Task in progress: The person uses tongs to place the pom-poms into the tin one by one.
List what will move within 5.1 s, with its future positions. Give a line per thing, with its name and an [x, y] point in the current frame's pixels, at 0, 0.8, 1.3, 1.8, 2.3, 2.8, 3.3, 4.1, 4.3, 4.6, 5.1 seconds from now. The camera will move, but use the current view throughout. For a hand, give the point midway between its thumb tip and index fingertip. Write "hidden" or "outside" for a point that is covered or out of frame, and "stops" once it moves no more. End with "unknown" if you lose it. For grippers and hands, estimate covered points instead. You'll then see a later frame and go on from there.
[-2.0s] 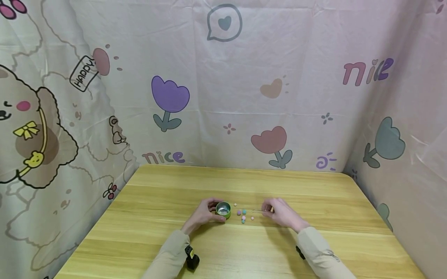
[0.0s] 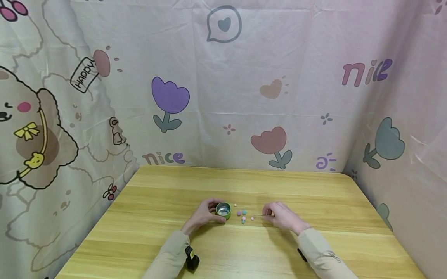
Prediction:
thin wooden tongs: [263, 215] [262, 216] [261, 216] [260, 216] [260, 214] [258, 212] [253, 208] [243, 204] [241, 204] [237, 203] [234, 204]
small pale pink pom-pom: [253, 219] [253, 219] [252, 218] [251, 217] [251, 217] [249, 213] [244, 209] [234, 205] [232, 205] [228, 205] [225, 206]
right hand: [261, 221] [260, 222] [259, 222] [259, 222] [259, 220] [256, 216] [251, 212] [240, 208] [237, 208] [234, 208] [231, 209]

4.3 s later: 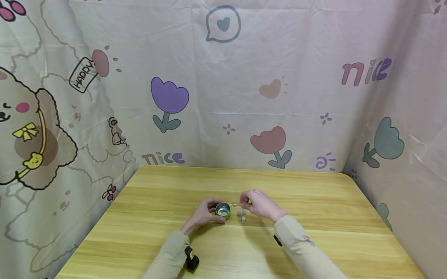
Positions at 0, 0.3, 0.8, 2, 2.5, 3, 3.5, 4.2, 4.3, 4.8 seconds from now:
thin wooden tongs: [240, 204] [237, 203] [234, 204] [235, 205] [242, 207] [248, 211] [255, 214] [256, 217] stops
right hand: [237, 208] [234, 208] [231, 209] [232, 209] [238, 211] [245, 215] [253, 218] [254, 222] stops

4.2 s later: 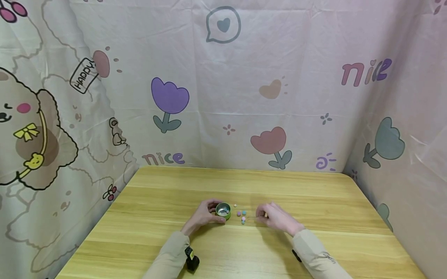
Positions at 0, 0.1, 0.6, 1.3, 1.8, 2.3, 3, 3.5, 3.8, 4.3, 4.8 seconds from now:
thin wooden tongs: [256, 217] [256, 217] [255, 219] [254, 219] [254, 219] [252, 219] [251, 218] [251, 215] [250, 213] [246, 208] [241, 205]
light blue pom-pom: [243, 222] [243, 222] [243, 222] [243, 222] [243, 222] [243, 222] [242, 222] [242, 218] [241, 216] [237, 210] [232, 206]
right hand: [254, 222] [254, 222] [252, 223] [251, 223] [250, 223] [249, 224] [249, 224] [249, 220] [247, 217] [243, 212] [238, 209]

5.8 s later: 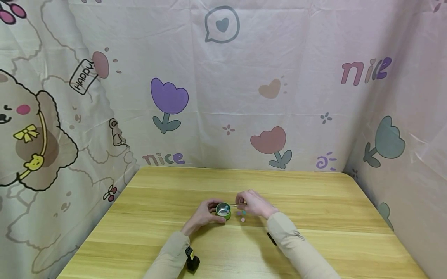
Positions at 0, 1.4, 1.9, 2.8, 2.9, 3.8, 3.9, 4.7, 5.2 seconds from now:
thin wooden tongs: [235, 205] [237, 205] [242, 205] [249, 207] [250, 208] [253, 214] stops
right hand: [233, 209] [235, 210] [238, 208] [247, 211] [248, 212] [250, 218] stops

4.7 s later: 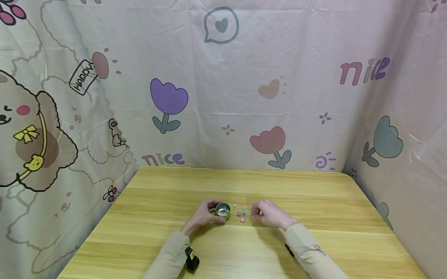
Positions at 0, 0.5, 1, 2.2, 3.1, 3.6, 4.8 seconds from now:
thin wooden tongs: [251, 215] [251, 215] [251, 215] [250, 215] [250, 214] [248, 211] [236, 204]
larger pink pom-pom: [242, 220] [242, 220] [242, 219] [241, 219] [240, 218] [238, 214] [227, 207]
right hand: [250, 221] [249, 221] [249, 220] [248, 220] [249, 220] [246, 215] [234, 208]

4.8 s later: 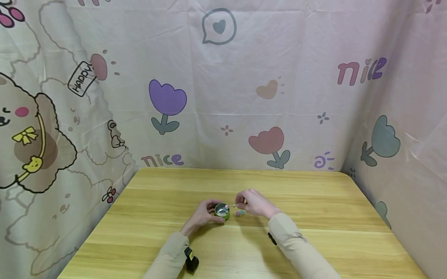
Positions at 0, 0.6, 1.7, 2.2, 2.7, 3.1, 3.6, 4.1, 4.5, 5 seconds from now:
thin wooden tongs: [235, 205] [234, 205] [236, 206] [239, 206] [246, 206] [251, 207] stops
right hand: [233, 208] [232, 209] [234, 210] [236, 210] [244, 211] [248, 211] stops

